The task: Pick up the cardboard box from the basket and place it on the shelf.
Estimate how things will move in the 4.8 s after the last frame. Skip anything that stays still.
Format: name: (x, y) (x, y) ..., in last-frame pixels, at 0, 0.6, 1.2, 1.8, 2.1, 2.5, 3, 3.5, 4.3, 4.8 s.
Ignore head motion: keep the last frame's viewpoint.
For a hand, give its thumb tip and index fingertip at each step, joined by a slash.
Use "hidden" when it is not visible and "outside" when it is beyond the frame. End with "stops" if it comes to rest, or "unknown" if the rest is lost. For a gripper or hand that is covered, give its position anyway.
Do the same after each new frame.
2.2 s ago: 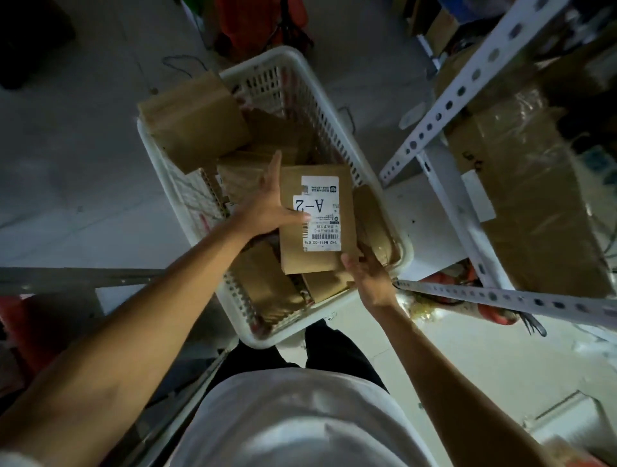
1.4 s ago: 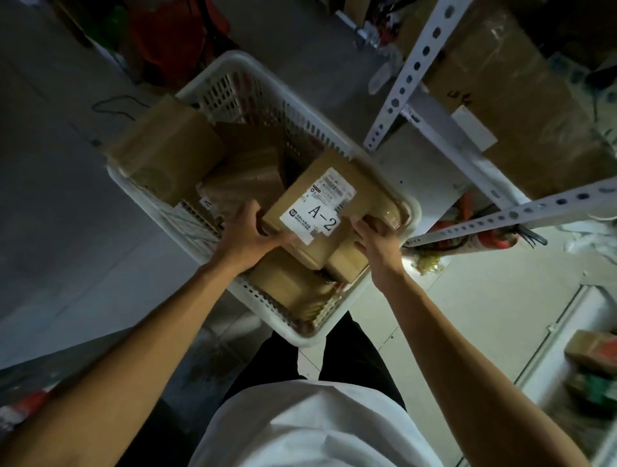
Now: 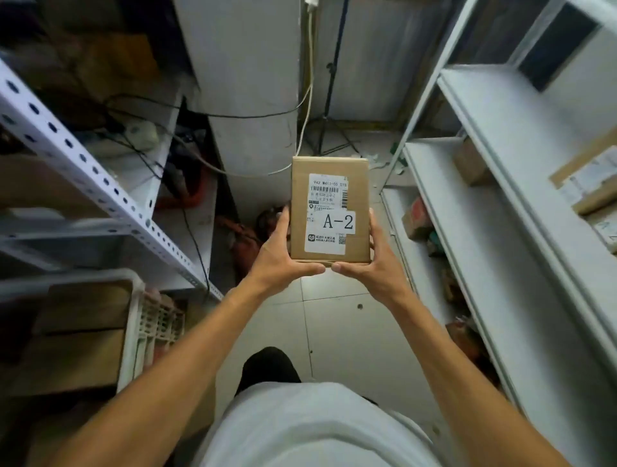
cardboard box with A-2 sticker at lower right: (330, 209) (528, 105) (581, 80) (577, 97) (582, 99) (580, 107) (581, 105) (581, 105) hidden hidden
left hand: (328, 269)/(292, 204) (465, 169)/(495, 94) (509, 128)/(550, 86) (517, 132)/(553, 98) (538, 130)/(559, 101) (536, 137)/(564, 111) (531, 136)/(549, 125) outside unknown
right hand: (326, 265)/(360, 205) (475, 173)/(539, 139) (523, 143)/(590, 122) (523, 148)/(578, 145) (542, 147)/(594, 141) (534, 156)/(581, 152) (531, 153)/(571, 159) outside unknown

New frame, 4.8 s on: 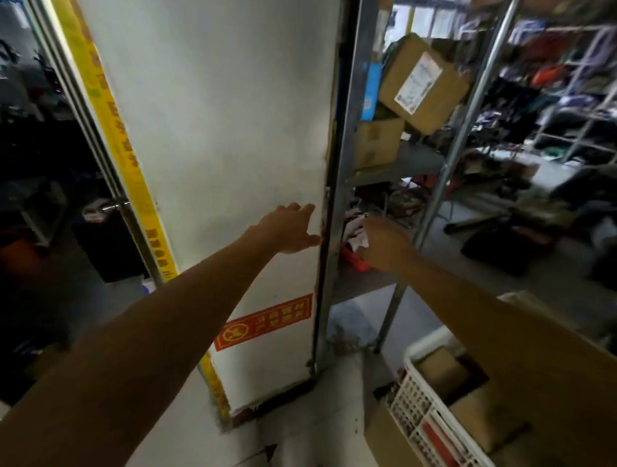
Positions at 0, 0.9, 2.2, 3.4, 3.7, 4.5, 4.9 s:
cardboard box labeled A-1: hidden (539, 297) (544, 307) (469, 304) (463, 311) (471, 308) (512, 320)
left hand: (322, 239)/(310, 205) (497, 291)/(497, 268) (532, 299)/(525, 297) (452, 303)/(444, 291) (440, 305)/(441, 295) (448, 329)/(450, 308) (471, 332)/(494, 317)
right hand: (354, 248)/(356, 236) (531, 319)/(551, 315) (557, 312)/(588, 328) (488, 326)/(488, 337) (478, 332)/(500, 331) (454, 324)/(484, 326) (476, 332)/(515, 343)

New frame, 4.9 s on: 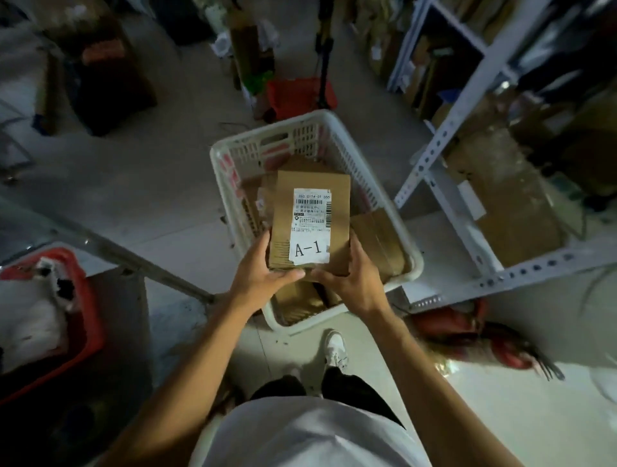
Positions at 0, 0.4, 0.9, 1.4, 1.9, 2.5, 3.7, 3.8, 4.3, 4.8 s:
cardboard box labeled A-1: (310, 221) (413, 300) outside hidden hidden hidden hidden hidden hidden hidden
left hand: (306, 274)/(286, 229) (381, 346)/(367, 282) outside unknown
right hand: (312, 273)/(334, 234) (382, 347)/(437, 315) outside unknown

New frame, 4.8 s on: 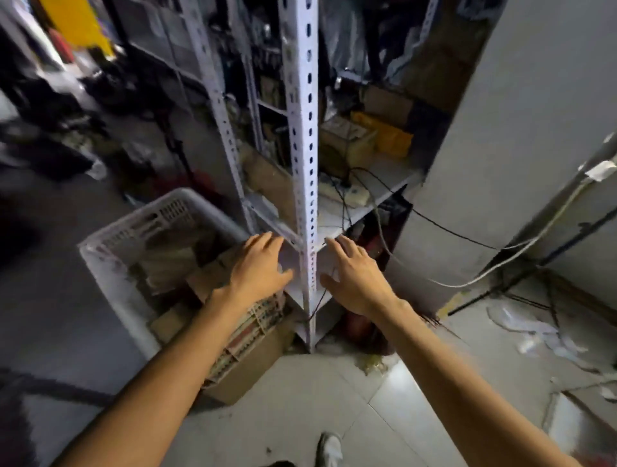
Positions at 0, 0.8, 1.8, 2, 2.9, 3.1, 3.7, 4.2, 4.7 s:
cardboard box labeled A-1: (210, 277) (210, 277) (187, 282) (168, 272) (136, 269) (125, 268) (114, 260) (121, 261) (149, 231)
left hand: (291, 270)/(279, 237) (183, 308)/(164, 298) (204, 297)/(187, 298) (191, 280)/(159, 285) (120, 283)/(112, 288) (108, 285)/(114, 278) (114, 284)/(107, 293) (72, 266)/(84, 279) (166, 267)/(123, 251)
right hand: (319, 274)/(328, 235) (209, 290)/(215, 268) (203, 299)/(211, 275) (187, 295)/(190, 265) (138, 246)/(140, 231) (135, 245)/(134, 224) (138, 250)/(151, 241) (156, 254)/(132, 237) (171, 249)/(177, 224)

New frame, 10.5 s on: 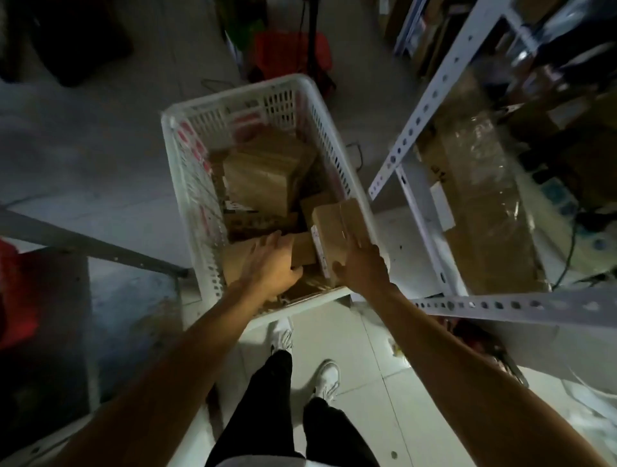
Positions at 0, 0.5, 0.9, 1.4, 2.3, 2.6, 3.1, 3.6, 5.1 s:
cardboard box with A-2 sticker at top: (340, 236) (338, 234) (306, 232) (278, 212) (317, 453) outside outside outside outside
left hand: (302, 267)/(292, 239) (295, 254)/(288, 223) (283, 253)/(301, 194) (260, 226)/(253, 212) (282, 440)/(313, 398) outside outside outside outside
right hand: (331, 262)/(347, 235) (317, 265)/(360, 224) (305, 261)/(313, 205) (299, 244)/(334, 210) (368, 449)/(379, 380) outside outside outside outside

